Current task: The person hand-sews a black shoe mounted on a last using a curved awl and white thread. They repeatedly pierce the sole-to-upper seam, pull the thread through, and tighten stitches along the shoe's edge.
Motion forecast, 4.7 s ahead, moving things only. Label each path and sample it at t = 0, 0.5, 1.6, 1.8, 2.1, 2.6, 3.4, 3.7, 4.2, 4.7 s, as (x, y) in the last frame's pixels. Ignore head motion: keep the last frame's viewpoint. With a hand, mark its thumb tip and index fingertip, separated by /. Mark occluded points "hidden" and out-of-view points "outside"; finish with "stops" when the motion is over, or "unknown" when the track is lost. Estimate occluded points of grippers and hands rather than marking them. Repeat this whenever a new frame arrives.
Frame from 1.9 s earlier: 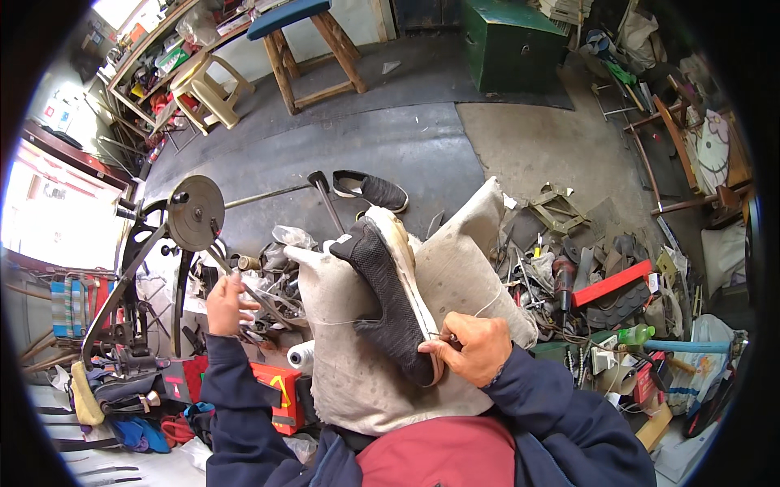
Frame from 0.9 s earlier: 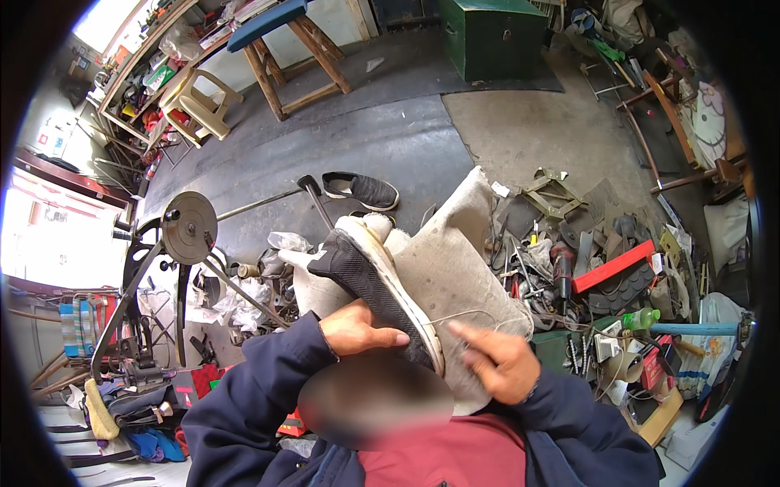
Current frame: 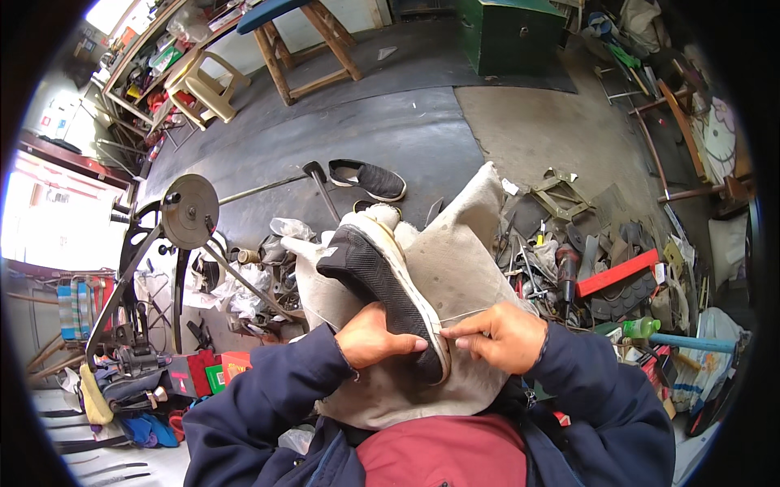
black slip-on shoe with white sole: (390, 292) (389, 292) (399, 294) (401, 293) (407, 297) (406, 299) (404, 291) (395, 269) (396, 277) (397, 281)
curved sewing awl: (453, 340) (453, 334) (451, 327) (457, 326) (466, 327) (466, 318) (457, 323) (455, 294) (455, 302) (460, 307)
left hand: (423, 344)/(427, 326) (422, 344)/(428, 318) (429, 341)/(434, 325) (430, 339)/(434, 324) (401, 297)/(416, 306) (372, 298)/(368, 295) (428, 318)/(389, 319) (419, 305)/(398, 306) (418, 308)/(386, 318) (425, 310)/(396, 319)
right hand: (463, 343)/(445, 333) (460, 341)/(445, 331) (444, 336)/(446, 336) (451, 337)/(452, 334) (460, 335)/(460, 329) (461, 328)/(462, 321) (451, 331)/(456, 319) (445, 304)/(453, 291) (447, 314)/(454, 300) (444, 326)/(478, 301)

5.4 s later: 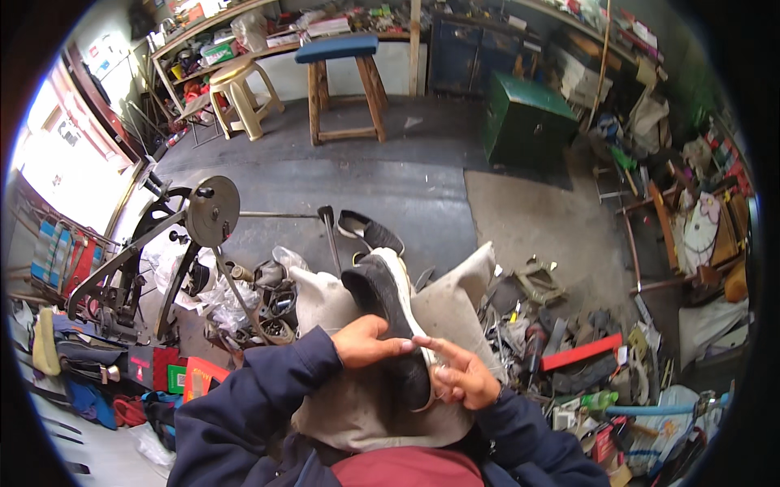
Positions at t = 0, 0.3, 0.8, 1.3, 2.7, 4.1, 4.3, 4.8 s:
curved sewing awl: (436, 364) (469, 386) (471, 375) (449, 356) (540, 338) (437, 376) stops
white thread: (434, 371) (445, 362) (448, 358) (435, 344) (453, 348) (335, 319) (332, 326) (465, 345)
left hand: (410, 347)/(393, 349) (412, 340)/(411, 355) (410, 333)/(406, 353) (358, 327)/(327, 324) (412, 345)/(409, 340) (259, 243)/(272, 252) (262, 257)/(274, 266) (251, 288)/(242, 274)
right hand: (445, 369)/(425, 347) (469, 387)/(458, 393) (465, 372)/(467, 390) (418, 374)/(444, 360) (533, 332)/(523, 329) (414, 377)/(443, 379) (413, 377)/(443, 379) (419, 377)/(435, 376)

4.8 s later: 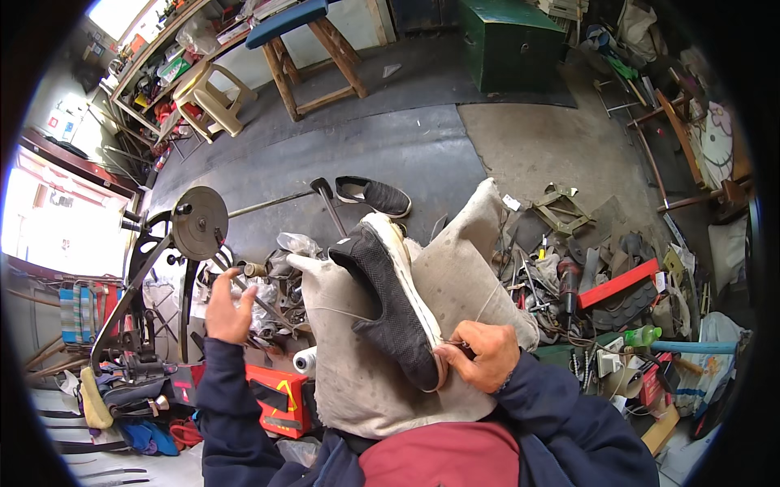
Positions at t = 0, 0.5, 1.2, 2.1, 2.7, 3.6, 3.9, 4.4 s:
black slip-on shoe with white sole: (392, 301) (396, 296) (395, 303) (391, 303) (393, 304) (399, 296) (407, 300) (409, 302)
curved sewing awl: (461, 347) (523, 318) (469, 362) (463, 348) (464, 345) (455, 338) (462, 337) (465, 337)
white thread: (485, 306) (469, 332) (472, 322) (472, 322) (472, 322) hidden hidden (386, 312)
left hand: (253, 289)/(241, 277) (417, 341)/(377, 340) (413, 347)/(421, 330) (434, 356)/(437, 338) (433, 357)/(437, 337) (427, 347)/(431, 335) (391, 317)/(402, 311) (367, 309)/(355, 306)
right hand: (439, 350)/(458, 346) (509, 313)/(505, 316) (476, 374)/(462, 349) (469, 351)/(454, 341) (470, 350)/(454, 342) (450, 346)/(450, 344) (460, 344)/(456, 341) (461, 343)/(457, 339)

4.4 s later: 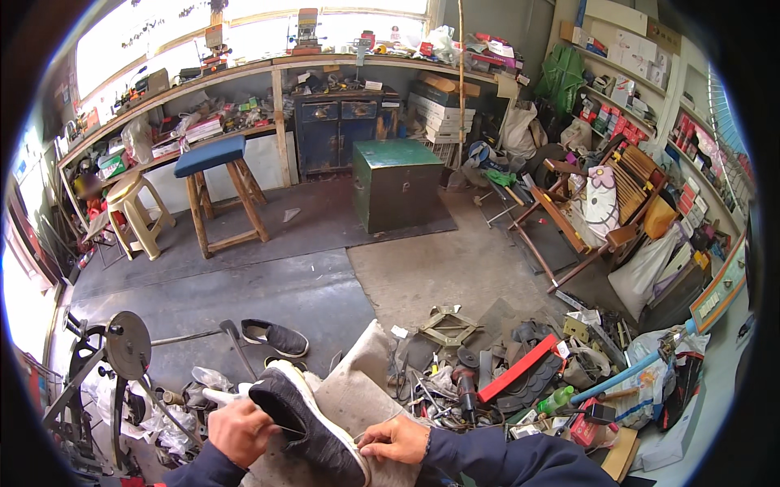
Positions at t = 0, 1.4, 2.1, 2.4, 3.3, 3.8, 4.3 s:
curved sewing awl: (366, 446) (368, 446) (369, 443) (367, 446) (398, 448) (383, 449) (375, 451)
white thread: (292, 431) hidden (361, 435) (363, 435) (370, 436) (371, 433) (280, 429)
left hand: (277, 430)/(267, 428) (325, 440)/(326, 452) (322, 444)/(325, 458) (328, 443)/(315, 466) (324, 439)/(327, 450) (324, 435)/(313, 456) (248, 415)/(226, 425)
right hand: (363, 450)/(360, 448) (364, 451)/(362, 449) (365, 448)/(360, 447) (365, 452)/(365, 441) (392, 456)/(372, 436) (365, 470)/(386, 458) (351, 477)/(370, 447)

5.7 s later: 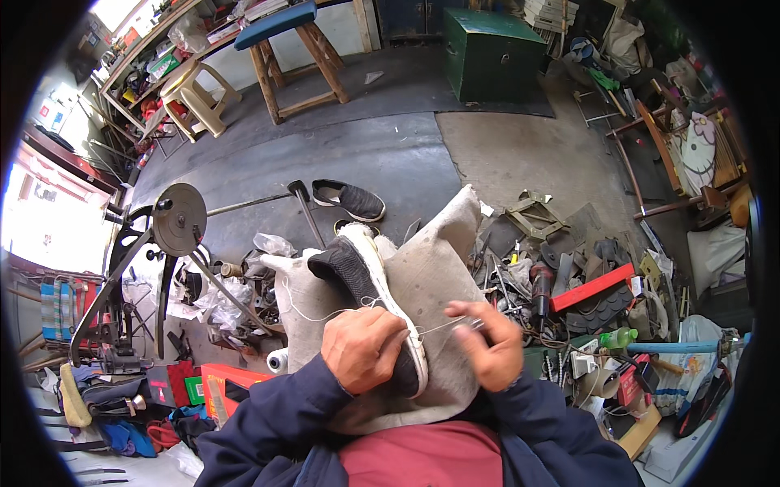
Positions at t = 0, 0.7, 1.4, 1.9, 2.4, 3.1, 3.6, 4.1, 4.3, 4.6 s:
black slip-on shoe with white sole: (372, 304) (372, 314) (365, 314) (368, 313) (371, 311) (358, 298) (357, 304) (362, 299) stops
curved sewing awl: (475, 324) (454, 330) (434, 365) (433, 364) (443, 364) (499, 286) (437, 349) (439, 346) (436, 341) (432, 341)
white thread: (439, 326) (334, 304) (310, 311) (314, 315) (474, 324) (450, 304) (435, 361) stops
left hand: (403, 334)/(402, 331) (249, 243)/(270, 253) (208, 231)/(221, 241) (240, 269)/(231, 262) (390, 362)/(345, 356) (379, 341)/(379, 342) (364, 345)/(359, 348) (394, 354)/(407, 327) (404, 351)/(410, 327) (403, 348)/(409, 326)
right hand: (466, 329)/(462, 308) (440, 333)/(436, 336) (408, 370)/(436, 365) (409, 378)/(436, 365) (417, 389)/(441, 366) (498, 294)/(498, 280) (449, 370)/(432, 341) (451, 354)/(428, 338) (446, 345)/(426, 339) (440, 345)/(426, 337)

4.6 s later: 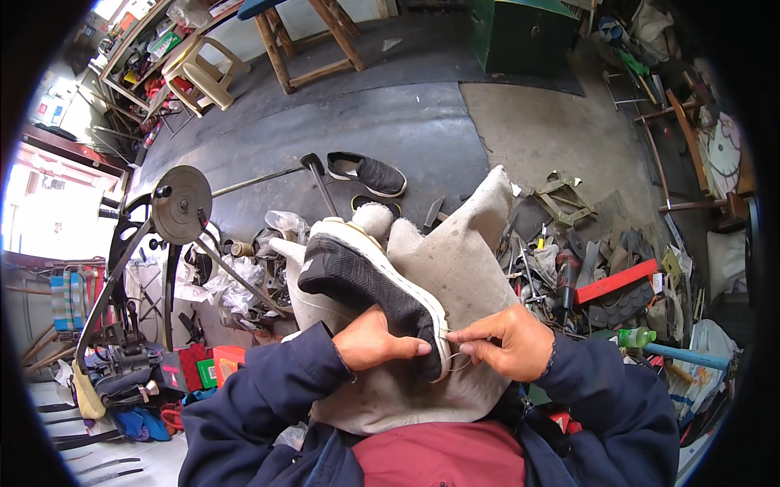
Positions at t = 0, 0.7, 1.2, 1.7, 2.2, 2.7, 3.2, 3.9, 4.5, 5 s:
black slip-on shoe with white sole: (379, 292) (383, 292) (385, 287) (386, 286) (397, 286) (393, 288) (406, 313) (416, 318) (417, 317) (404, 318)
curved sewing awl: (459, 343) (458, 342) (453, 339) (452, 338) (467, 337) (470, 329) (498, 333) (502, 336) (501, 337) (494, 330)
white thread: (461, 363) (461, 363) (461, 363) hidden hidden hidden hidden (397, 315) (312, 303) (296, 311)
left hand: (427, 351)/(434, 325) (427, 351)/(433, 327) (426, 347)/(430, 325) (427, 342)/(433, 321) (437, 344)/(433, 332) (447, 333)/(433, 332) (440, 312)/(449, 325) (386, 304)/(375, 308) (415, 294)/(420, 307) (448, 338)/(441, 325)
right hand: (468, 349)/(452, 339) (466, 345)/(449, 339) (453, 346)/(445, 337) (452, 344)/(447, 334) (469, 345)/(468, 336) (467, 334)/(466, 330) (494, 339)/(492, 335) (500, 345)/(495, 340) (500, 346)/(495, 341) (494, 336)/(490, 331)

